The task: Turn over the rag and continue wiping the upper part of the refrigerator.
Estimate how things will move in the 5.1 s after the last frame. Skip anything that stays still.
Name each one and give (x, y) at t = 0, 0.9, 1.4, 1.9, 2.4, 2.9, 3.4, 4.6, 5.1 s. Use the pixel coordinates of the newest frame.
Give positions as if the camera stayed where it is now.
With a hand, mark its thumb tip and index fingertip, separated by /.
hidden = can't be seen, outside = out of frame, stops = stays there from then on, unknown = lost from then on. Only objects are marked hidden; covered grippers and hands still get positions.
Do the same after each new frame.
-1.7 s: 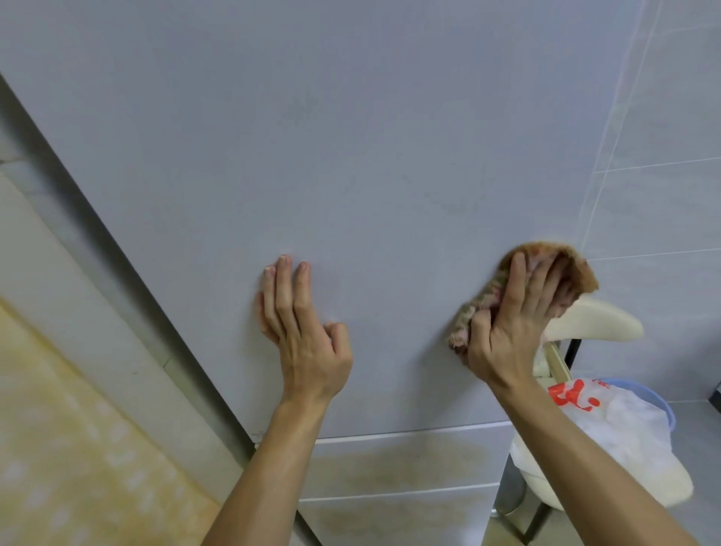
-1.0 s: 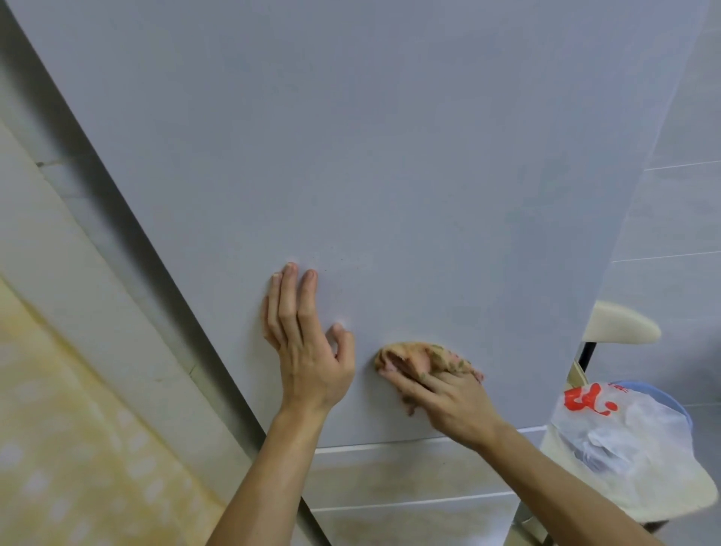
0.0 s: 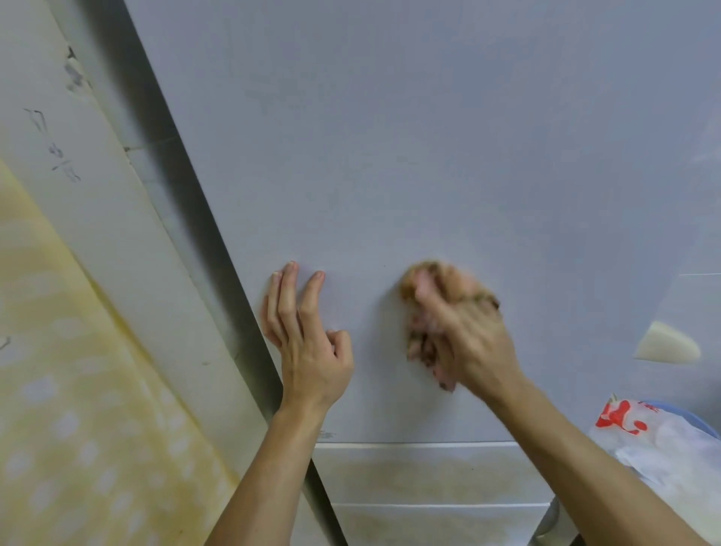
pink floral rag: (437, 315) (401, 283) (341, 368) (311, 228) (272, 273) (311, 387) (456, 193) (316, 400) (279, 228)
left hand: (321, 331)/(310, 272) (309, 324)/(286, 273) (278, 336)/(254, 277) (266, 335)/(237, 273) (224, 333)/(179, 274) (224, 337)/(193, 277) (279, 330)/(244, 275) (221, 340)/(183, 280) (238, 326)/(199, 274)
right hand: (437, 306)/(424, 276) (417, 271)/(409, 249) (348, 367)/(335, 359) (327, 231)/(319, 216) (305, 267)/(284, 249) (322, 386)/(312, 382) (485, 196)/(485, 158) (330, 403)/(322, 401) (307, 221)/(294, 206)

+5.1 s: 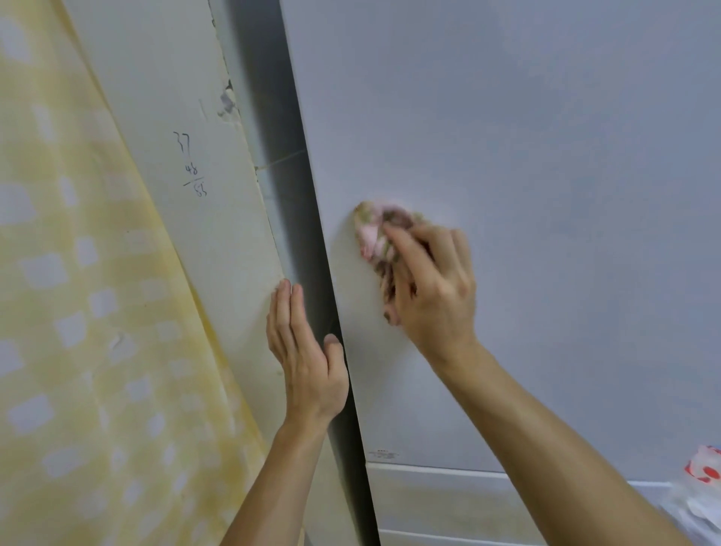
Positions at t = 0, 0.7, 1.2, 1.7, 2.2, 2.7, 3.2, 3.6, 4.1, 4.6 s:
pink floral rag: (385, 245) (561, 206) (378, 304) (621, 189) (476, 387) (468, 144) (402, 299) (359, 167) (391, 359) (451, 145)
left hand: (325, 339)/(295, 286) (364, 314)/(321, 277) (357, 324)/(318, 273) (400, 303)/(364, 259) (398, 308)/(362, 260) (385, 315)/(347, 267) (349, 331)/(311, 280) (311, 330)/(277, 266) (313, 326)/(288, 269) (327, 313)/(299, 255)
right hand: (414, 240)/(401, 225) (602, 195)/(594, 166) (398, 303)/(388, 298) (667, 177)/(658, 146) (496, 382)/(477, 382) (513, 125)/(493, 103) (422, 291)/(410, 281) (384, 162)/(375, 152) (412, 356)/(397, 348) (498, 112)/(491, 91)

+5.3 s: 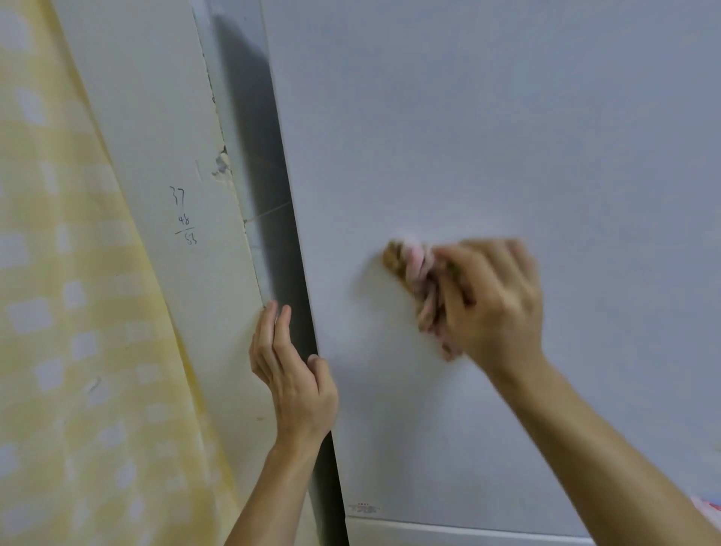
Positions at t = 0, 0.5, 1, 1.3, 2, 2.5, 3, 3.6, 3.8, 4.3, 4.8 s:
pink floral rag: (426, 285) (330, 314) (428, 348) (478, 278) (572, 311) (484, 448) (662, 287) (569, 473) (654, 427) (667, 410) (634, 470)
left hand: (308, 360)/(283, 308) (292, 368)/(269, 310) (322, 358)/(299, 311) (350, 352)/(333, 306) (392, 369)/(373, 320) (409, 370)/(389, 323) (411, 373)/(386, 324) (422, 376)/(395, 326) (462, 379)/(442, 326) (506, 386)/(494, 328) (490, 417)/(486, 364)
right hand: (453, 253)/(448, 251) (338, 306)/(346, 296) (443, 333)/(441, 316) (514, 254)/(509, 239) (611, 290)/(600, 274) (502, 437)/(491, 424) (711, 274)/(699, 255) (591, 478)/(576, 463) (669, 407)/(654, 421) (702, 405)/(678, 391) (658, 470)/(641, 445)

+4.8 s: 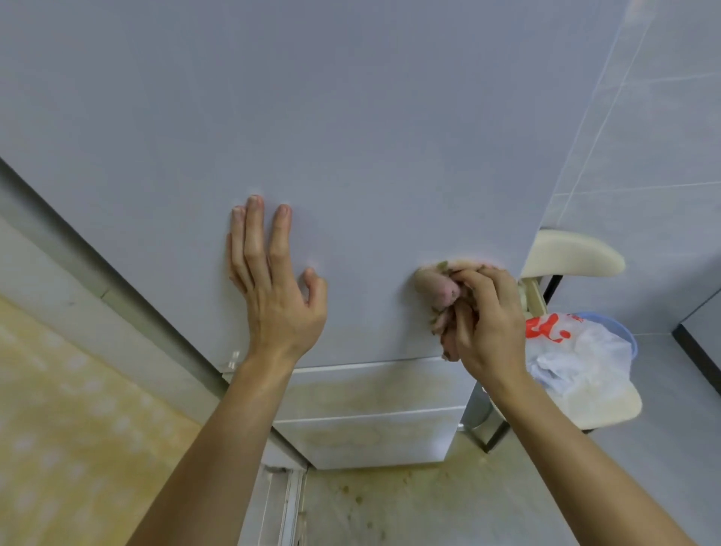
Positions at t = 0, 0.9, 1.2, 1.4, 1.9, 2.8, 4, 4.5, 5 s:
pink floral rag: (447, 298) (433, 299) (432, 294) (434, 291) (419, 302) (409, 347) (342, 361) (343, 338) (443, 342)
left hand: (301, 267)/(274, 208) (313, 295)/(288, 247) (301, 301)/(283, 268) (302, 302)/(284, 270) (312, 324)/(296, 293) (257, 338)/(235, 309) (262, 343)/(236, 313) stops
right hand: (467, 295)/(459, 275) (442, 302)/(448, 281) (438, 296)/(445, 281) (436, 299)/(445, 279) (426, 309)/(432, 288) (416, 350)/(416, 340) (350, 364)/(342, 347) (354, 342)/(350, 321) (458, 344)/(460, 327)

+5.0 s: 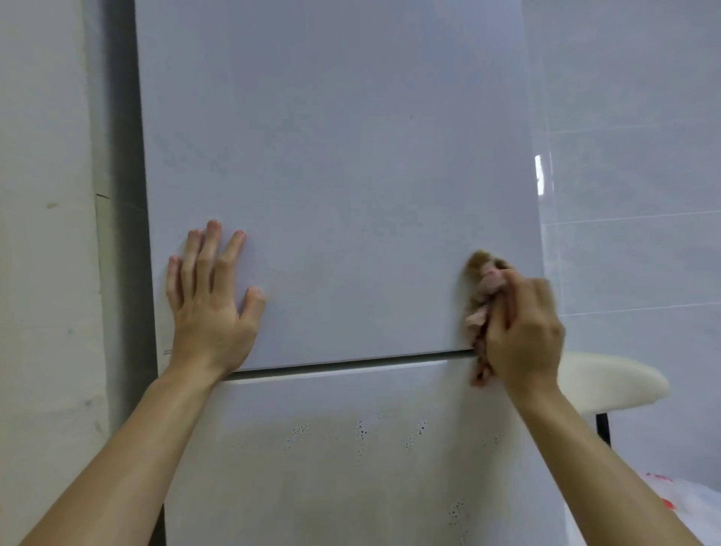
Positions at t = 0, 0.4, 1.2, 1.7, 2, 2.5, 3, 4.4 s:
pink floral rag: (486, 306) (376, 290) (381, 269) (413, 229) (292, 343) (293, 223) (320, 259) (170, 342)
left hand: (251, 288)/(234, 233) (253, 287)/(236, 233) (250, 286)/(233, 233) (250, 288)/(234, 234) (243, 288)/(234, 233) (199, 293)/(177, 240) (210, 297)/(177, 241) (172, 345)/(97, 242)
right hand: (504, 292)/(500, 271) (392, 283)/(383, 265) (392, 265)/(392, 249) (426, 212)/(426, 198) (303, 329)/(294, 323) (305, 189)/(294, 193) (321, 234)/(311, 232) (172, 329)/(182, 321)

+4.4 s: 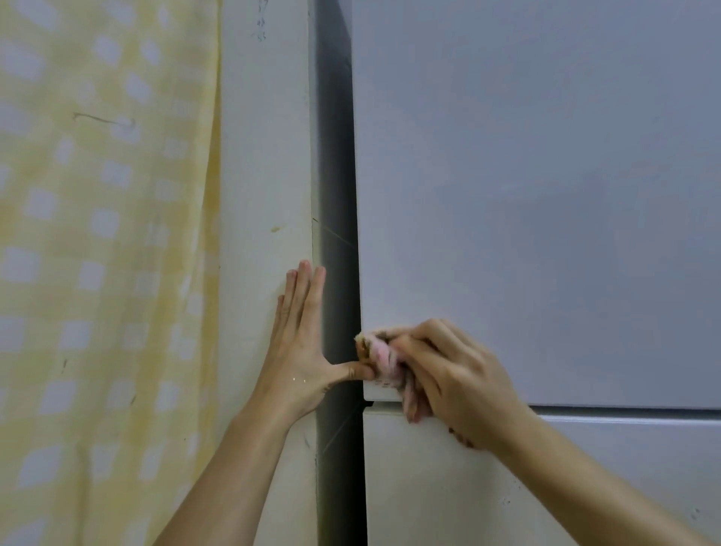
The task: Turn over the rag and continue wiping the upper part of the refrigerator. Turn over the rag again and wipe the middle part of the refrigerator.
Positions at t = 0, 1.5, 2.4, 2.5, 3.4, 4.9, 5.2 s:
pink floral rag: (391, 366) (523, 400) (683, 362) outside (615, 465) outside outside
left hand: (381, 368)/(319, 263) (453, 340)/(440, 281) (483, 332)/(438, 283) (484, 330)/(448, 277) (636, 391)/(643, 394) (625, 440)/(645, 438) (533, 408)/(575, 431)
right hand: (399, 353)/(395, 344) (529, 372)/(508, 362) (715, 331)/(694, 327) outside (619, 424)/(612, 399) outside outside

